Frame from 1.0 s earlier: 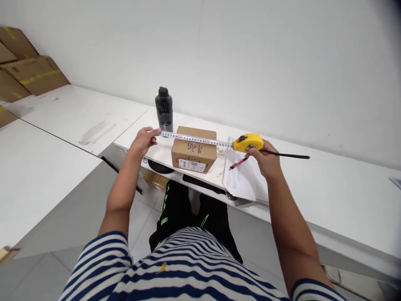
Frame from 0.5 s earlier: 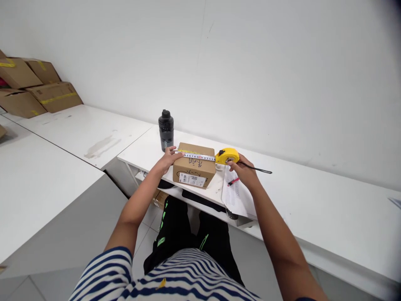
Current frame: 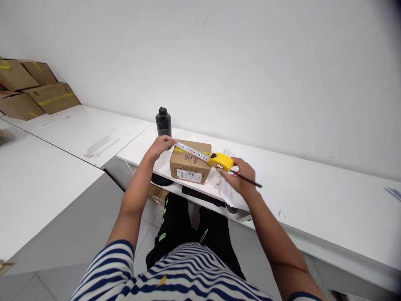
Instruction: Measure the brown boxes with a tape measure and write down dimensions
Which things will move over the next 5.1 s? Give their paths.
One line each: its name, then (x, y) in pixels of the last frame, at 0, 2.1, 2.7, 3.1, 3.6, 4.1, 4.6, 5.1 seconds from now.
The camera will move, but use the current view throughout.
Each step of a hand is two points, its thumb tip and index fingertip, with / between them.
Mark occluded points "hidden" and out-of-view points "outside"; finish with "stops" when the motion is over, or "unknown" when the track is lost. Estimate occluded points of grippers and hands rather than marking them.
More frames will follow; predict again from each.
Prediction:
yellow tape measure: (221, 161) (228, 160) (220, 180) (231, 169) (250, 152) (229, 179) (210, 172) (208, 169)
left hand: (180, 138)/(174, 142) (162, 149)/(175, 147) (209, 171)/(196, 181) (186, 150)/(174, 158) (161, 128)/(154, 136) (168, 136)/(165, 140) (182, 142)/(173, 145) (182, 141)/(176, 143)
right hand: (216, 169)/(224, 162) (231, 161)/(234, 157) (213, 187)/(232, 176) (224, 179)/(240, 162) (247, 161)/(261, 145) (225, 187)/(239, 174) (207, 183)/(216, 171) (204, 178)/(213, 167)

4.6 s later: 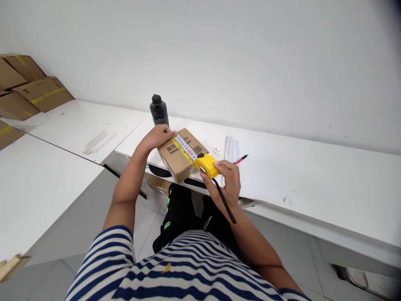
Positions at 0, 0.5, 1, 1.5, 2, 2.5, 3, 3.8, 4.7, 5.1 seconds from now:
yellow tape measure: (207, 165) (205, 161) (202, 162) (202, 163) (203, 163) (205, 155) (238, 162) (219, 173) (220, 159) (220, 159)
small brown cardboard box with yellow tape and label: (182, 155) (182, 155) (182, 155) (182, 155) (182, 155) (182, 155) (184, 149) (186, 145) stops
red and black pen: (239, 161) (239, 161) (239, 161) (239, 161) (239, 161) (239, 161) (239, 161) (239, 161) (265, 175) (263, 176)
left hand: (178, 133)/(169, 137) (178, 132)/(172, 135) (178, 132)/(178, 133) (178, 133)/(180, 132) (179, 133)/(178, 130) (178, 128)/(176, 135) (168, 132)/(166, 125) (222, 180)/(213, 169) (222, 161)/(216, 157) (224, 161)/(217, 157)
right hand: (205, 175)/(214, 163) (202, 171)/(211, 159) (198, 172)/(208, 159) (198, 174)/(208, 160) (196, 174)/(211, 156) (200, 168)/(213, 149) (239, 166)/(253, 158) (238, 189)/(229, 166) (245, 166)/(245, 177) (242, 169)/(248, 180)

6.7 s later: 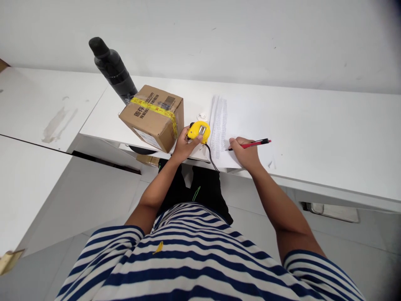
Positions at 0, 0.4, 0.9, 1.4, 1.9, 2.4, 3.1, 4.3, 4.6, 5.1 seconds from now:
yellow tape measure: (200, 131) (199, 135) (198, 155) (199, 155) (186, 121) (188, 115) (163, 83) (165, 81) (165, 81) (145, 108)
red and black pen: (249, 145) (247, 146) (222, 147) stops
left hand: (200, 136)/(195, 128) (205, 142)/(197, 127) (196, 178)/(195, 141) (136, 137)/(129, 146) (138, 108)/(131, 114) (118, 98)/(113, 111) (141, 136)/(144, 159) (142, 127)/(148, 155) (141, 128)/(149, 155) (142, 126)/(153, 152)
right hand: (228, 139)/(232, 150) (230, 138)/(229, 145) (197, 171)/(200, 146) (190, 168)/(198, 148) (179, 131)/(189, 106) (182, 124)/(194, 94) (169, 90)/(158, 76) (166, 98)/(161, 73) (166, 101)/(162, 71) (152, 112)/(141, 102)

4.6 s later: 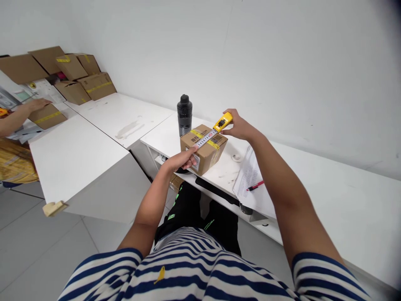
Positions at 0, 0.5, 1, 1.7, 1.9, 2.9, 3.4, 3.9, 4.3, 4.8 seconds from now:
yellow tape measure: (223, 121) (206, 134) (245, 131) (249, 148) (257, 152) (253, 153) (263, 179) (228, 206) (232, 205) (236, 206)
small brown cardboard box with yellow tape and label: (204, 149) (204, 149) (205, 145) (214, 156) (215, 152) stops
red and black pen: (256, 185) (256, 185) (256, 185) (256, 185) (256, 185) (256, 185) (256, 185) (256, 185) (278, 170) (283, 191)
left hand: (199, 144)/(195, 166) (199, 144)/(197, 165) (214, 162)/(205, 142) (197, 148)/(192, 145) (203, 145)/(203, 146) (205, 138)/(198, 147) (205, 151)/(202, 158) (233, 200)/(233, 201) (244, 215)/(246, 189) (245, 214)/(244, 188)
right hand: (219, 134)/(223, 115) (210, 137)/(205, 129) (231, 137)/(248, 130) (243, 149)/(255, 149) (239, 159)/(265, 151) (243, 160)/(252, 141) (251, 186)/(273, 166) (263, 200)/(260, 180) (276, 175)/(273, 175) (257, 177)/(260, 190)

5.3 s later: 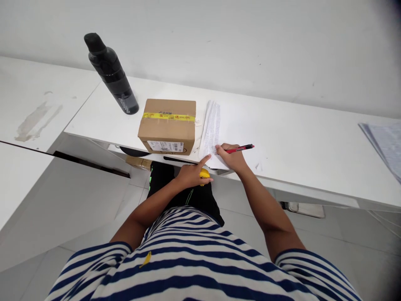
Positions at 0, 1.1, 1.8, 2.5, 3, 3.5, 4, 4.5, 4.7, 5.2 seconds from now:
yellow tape measure: (204, 175) (203, 174) (204, 175) (195, 190) (193, 180) (186, 179) (196, 165) (195, 163) (193, 167) (186, 174)
red and black pen: (237, 149) (237, 148) (238, 148) (222, 139) stops
left hand: (212, 181)/(206, 155) (211, 181)/(206, 155) (211, 181)/(207, 155) (203, 210)/(199, 179) (172, 179)/(184, 172) (170, 178)/(173, 175) (178, 177)/(186, 183) (180, 171)/(179, 174) (185, 186)/(181, 157) (186, 192)/(188, 156)
right hand: (215, 146)/(221, 155) (218, 145)/(229, 155) (218, 146)/(229, 155) (228, 148)/(232, 134) (189, 188)/(188, 170) (187, 185)/(180, 170) (204, 167)/(184, 164) (202, 166)/(187, 163) (199, 167)/(188, 166) (187, 163)/(183, 174)

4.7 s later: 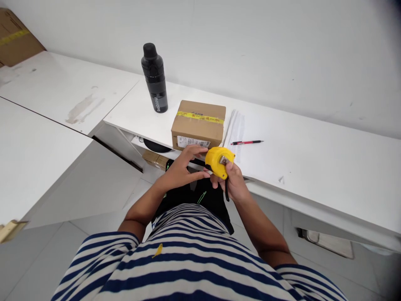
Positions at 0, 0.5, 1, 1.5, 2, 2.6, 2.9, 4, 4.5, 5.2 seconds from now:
yellow tape measure: (219, 161) (212, 168) (213, 169) (212, 168) (210, 182) (205, 158) (202, 157) (212, 180) (213, 176) (257, 113)
left hand: (210, 177)/(209, 151) (210, 183)/(215, 152) (217, 190)/(220, 156) (213, 186)/(217, 154) (203, 197)/(219, 171) (206, 170)/(204, 146) (209, 173)/(196, 143) (202, 163)/(189, 162) (203, 161)/(205, 175) (170, 105)/(162, 114)
right hand: (227, 161)/(212, 161) (215, 156)/(207, 168) (218, 159)/(213, 166) (214, 161)/(209, 161) (206, 183)/(206, 174) (210, 180)/(225, 159) (217, 166)/(220, 155) (208, 192)/(215, 170) (218, 191)/(218, 165) (287, 108)/(266, 101)

